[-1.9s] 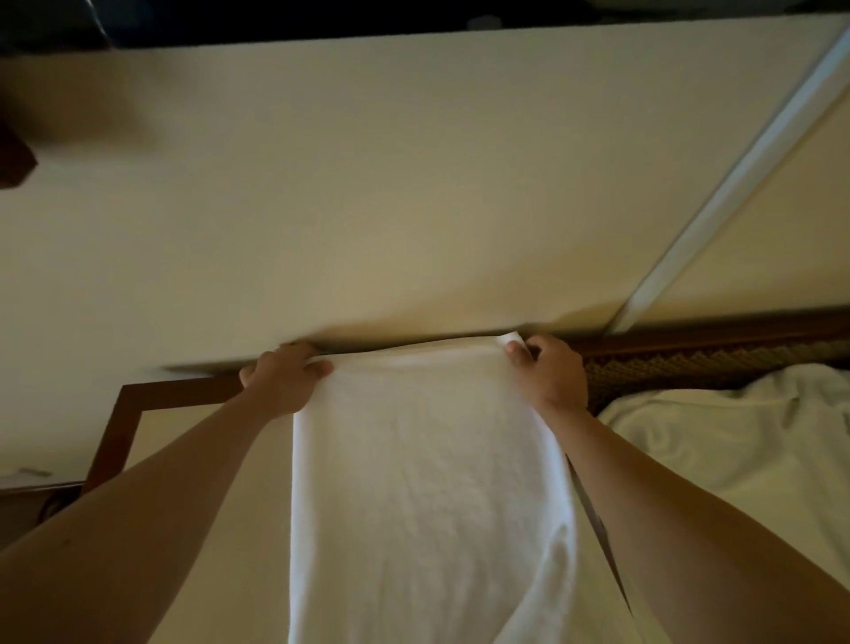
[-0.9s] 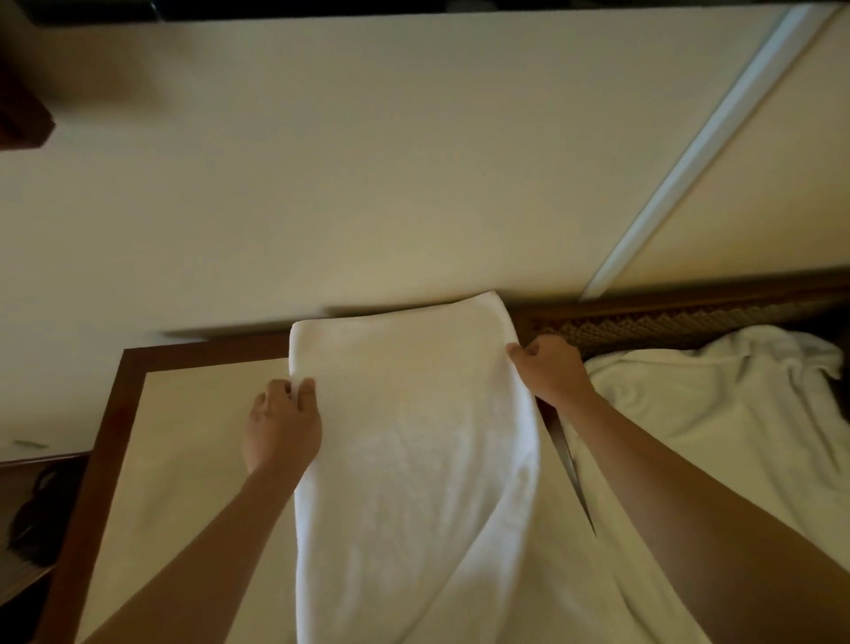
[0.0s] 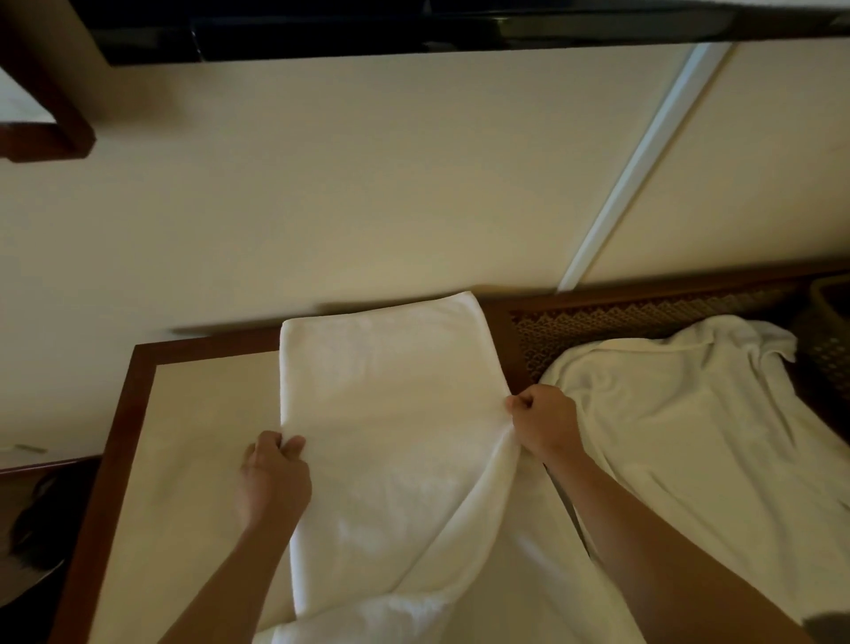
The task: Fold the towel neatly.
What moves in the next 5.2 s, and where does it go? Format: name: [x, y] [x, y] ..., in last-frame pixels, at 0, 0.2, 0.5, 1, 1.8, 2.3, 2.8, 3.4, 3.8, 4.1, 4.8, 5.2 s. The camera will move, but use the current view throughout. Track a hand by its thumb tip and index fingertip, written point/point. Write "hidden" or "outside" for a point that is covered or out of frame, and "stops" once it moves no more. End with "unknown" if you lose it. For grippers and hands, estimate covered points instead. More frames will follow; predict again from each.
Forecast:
white hotel towel with gold lettering: [398, 485] [402, 491] [404, 500] [412, 522] outside outside [461, 637] [452, 629] [456, 636] [453, 619] [445, 603] [450, 610]
left hand: [288, 441]/[286, 450] [290, 444]/[289, 460] [304, 487]/[297, 514] [312, 539]/[313, 556] outside outside outside outside outside outside outside outside
right hand: [512, 396]/[516, 412] [515, 395]/[520, 404] [507, 417]/[522, 438] [515, 455]/[532, 461] outside outside outside outside outside outside outside [586, 629]/outside

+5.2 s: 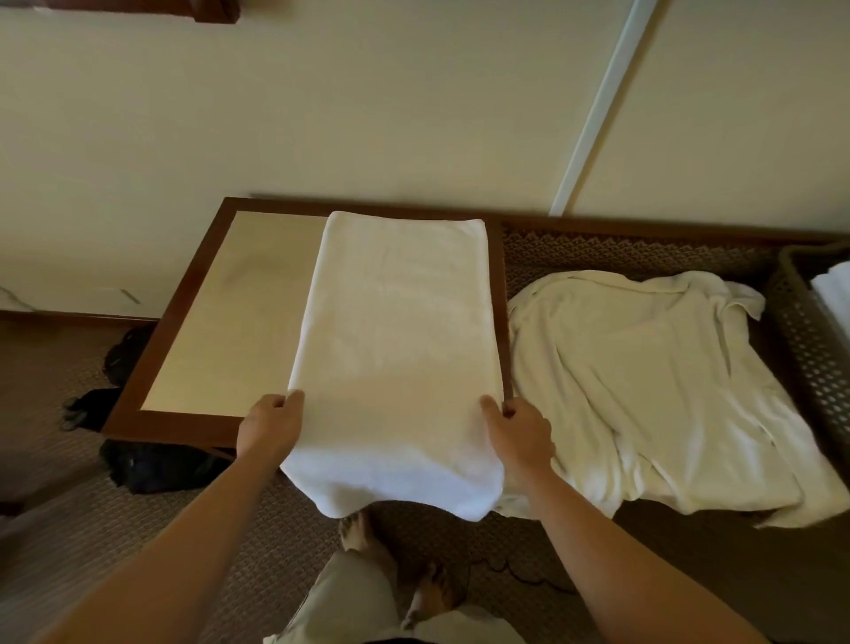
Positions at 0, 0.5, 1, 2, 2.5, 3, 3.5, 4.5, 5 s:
white hotel towel with gold lettering: [398, 365] [398, 361] [395, 360] [393, 368] [394, 372] [393, 351] [385, 345] [388, 303] [387, 302]
left hand: [298, 393]/[295, 410] [301, 372]/[296, 396] [289, 388]/[285, 394] [350, 439]/[350, 407] [316, 422]/[306, 387] [380, 379]/[378, 344] [342, 322]/[324, 300] [356, 199]/[348, 211] [342, 180]/[340, 196]
right hand: [488, 397]/[496, 425] [494, 383]/[496, 404] [492, 389]/[499, 402] [412, 430]/[426, 395] [474, 425]/[490, 390] [392, 389]/[403, 355] [419, 313]/[438, 286] [430, 208]/[447, 210] [460, 192]/[460, 194]

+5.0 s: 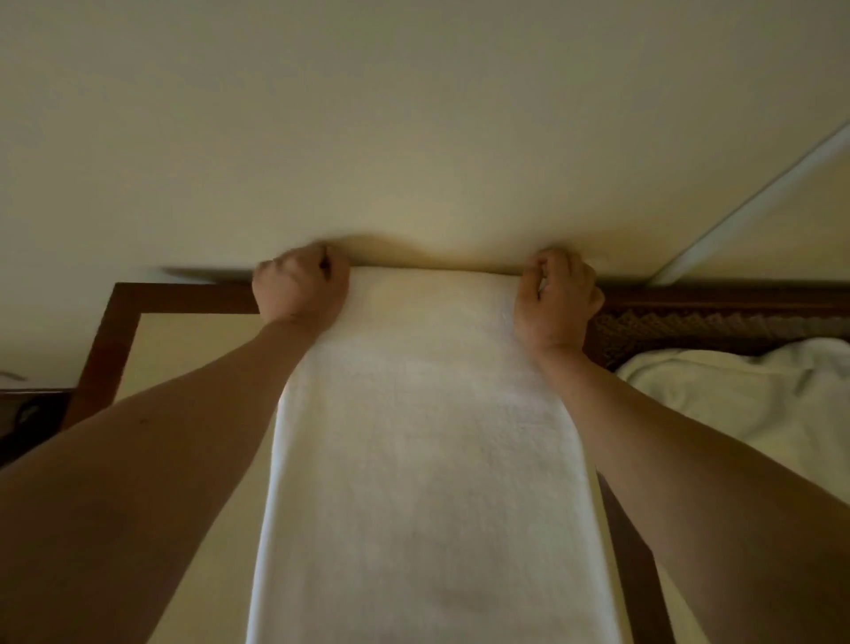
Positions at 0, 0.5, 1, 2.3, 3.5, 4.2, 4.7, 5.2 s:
white hotel towel with gold lettering: [432, 478] [437, 588] outside outside outside outside outside [436, 600]
left hand: [331, 253]/[327, 278] outside/[372, 573] outside outside outside outside outside [279, 555]/[261, 554]
right hand: [537, 271]/[531, 269] [517, 579]/[518, 498] outside outside outside outside outside [589, 558]/[603, 570]

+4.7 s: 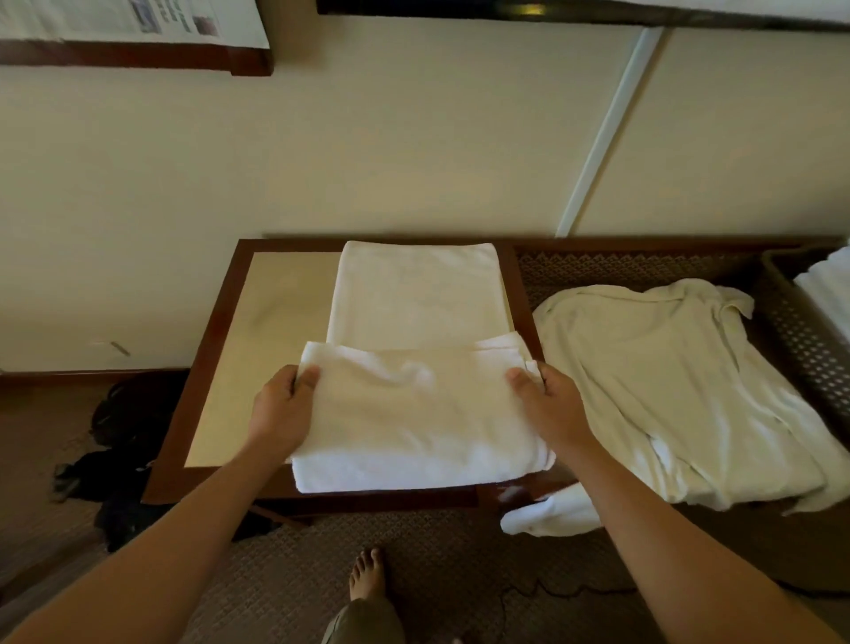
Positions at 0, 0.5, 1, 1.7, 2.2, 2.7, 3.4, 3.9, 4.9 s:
white hotel towel with gold lettering: [420, 372] [417, 355] [419, 346] [420, 347] [423, 360] [448, 418] [443, 398] [431, 371] [368, 367]
left hand: [310, 365]/[312, 392] [338, 331]/[328, 335] [408, 371]/[408, 346] [357, 421]/[354, 385] [343, 512]/[351, 438] [345, 518]/[338, 489] [321, 323]/[324, 360] [357, 311]/[340, 316] [318, 345]/[310, 368]
right hand: [514, 369]/[515, 387] [496, 334]/[506, 344] [424, 368]/[428, 337] [480, 415]/[483, 378] [487, 495]/[486, 411] [558, 503]/[546, 480] [557, 347]/[550, 350] [511, 318]/[517, 320] [400, 352]/[425, 375]

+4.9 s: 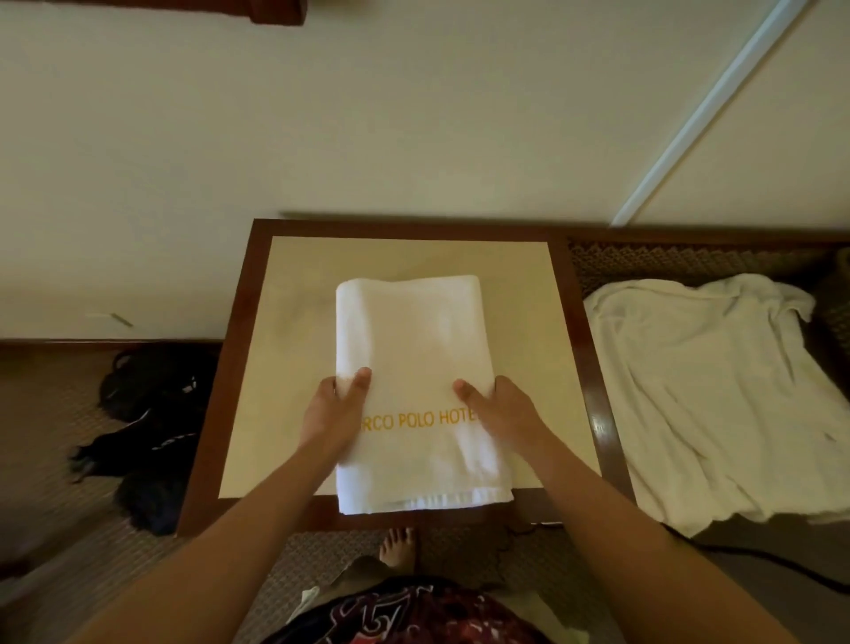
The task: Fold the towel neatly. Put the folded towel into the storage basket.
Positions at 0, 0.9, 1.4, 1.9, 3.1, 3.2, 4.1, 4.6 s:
white hotel towel with gold lettering: [416, 392] [411, 395] [429, 402] [590, 440] outside outside outside outside
left hand: [361, 368]/[349, 387] [367, 357]/[341, 357] [395, 378]/[360, 376] [580, 408]/[539, 387] outside outside outside outside
right hand: [454, 379]/[478, 400] [440, 371]/[468, 394] [462, 386]/[478, 406] [657, 441]/[654, 450] outside outside outside outside

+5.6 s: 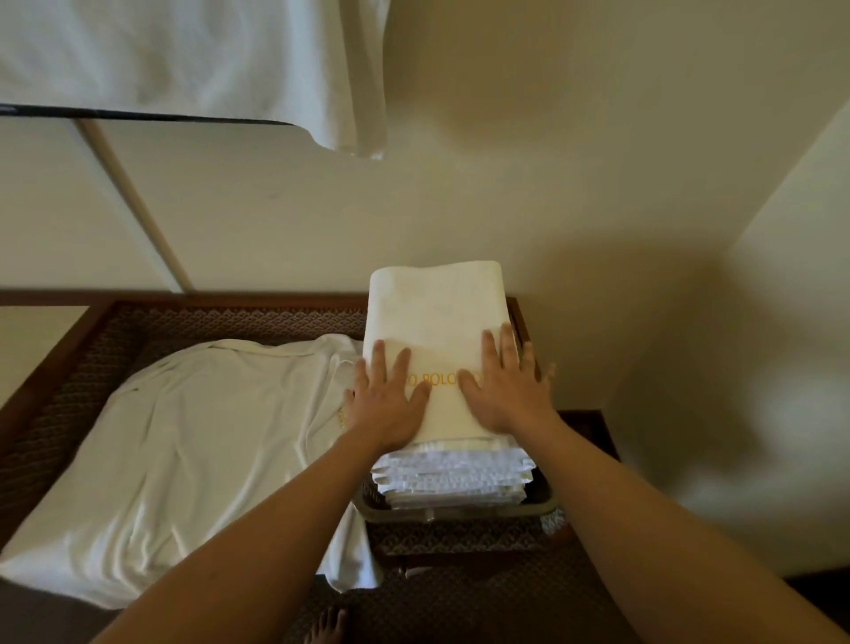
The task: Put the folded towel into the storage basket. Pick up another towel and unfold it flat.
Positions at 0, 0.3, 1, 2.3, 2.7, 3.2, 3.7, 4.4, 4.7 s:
white towel: [206, 451] [206, 451] [206, 451] [229, 417] [130, 467] [22, 549] outside outside outside
left hand: [428, 380]/[405, 347] [440, 387]/[414, 351] [280, 395]/[280, 378] [250, 345]/[258, 343] [180, 377]/[177, 355] [13, 481]/outside outside outside outside
right hand: [459, 368]/[487, 328] [471, 374]/[500, 335] [291, 362]/[292, 329] [310, 333]/[305, 330] [187, 392]/[187, 389] [31, 509]/[32, 520] outside outside outside

